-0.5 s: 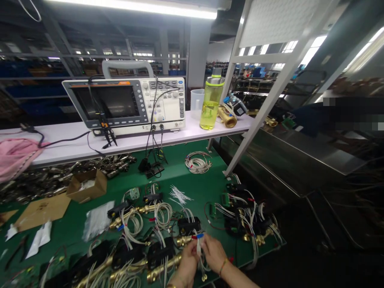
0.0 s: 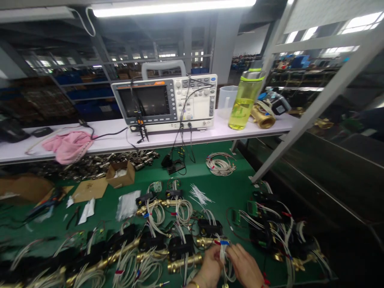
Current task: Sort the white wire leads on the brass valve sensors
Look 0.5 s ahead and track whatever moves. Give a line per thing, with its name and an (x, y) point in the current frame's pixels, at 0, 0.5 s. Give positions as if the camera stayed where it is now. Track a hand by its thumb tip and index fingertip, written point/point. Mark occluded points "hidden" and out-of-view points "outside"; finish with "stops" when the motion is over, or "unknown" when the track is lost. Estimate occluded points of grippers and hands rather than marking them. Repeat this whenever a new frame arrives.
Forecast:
left hand: (229, 262)/(229, 250) (227, 254)/(224, 246)
right hand: (234, 257)/(224, 254) (224, 250)/(221, 252)

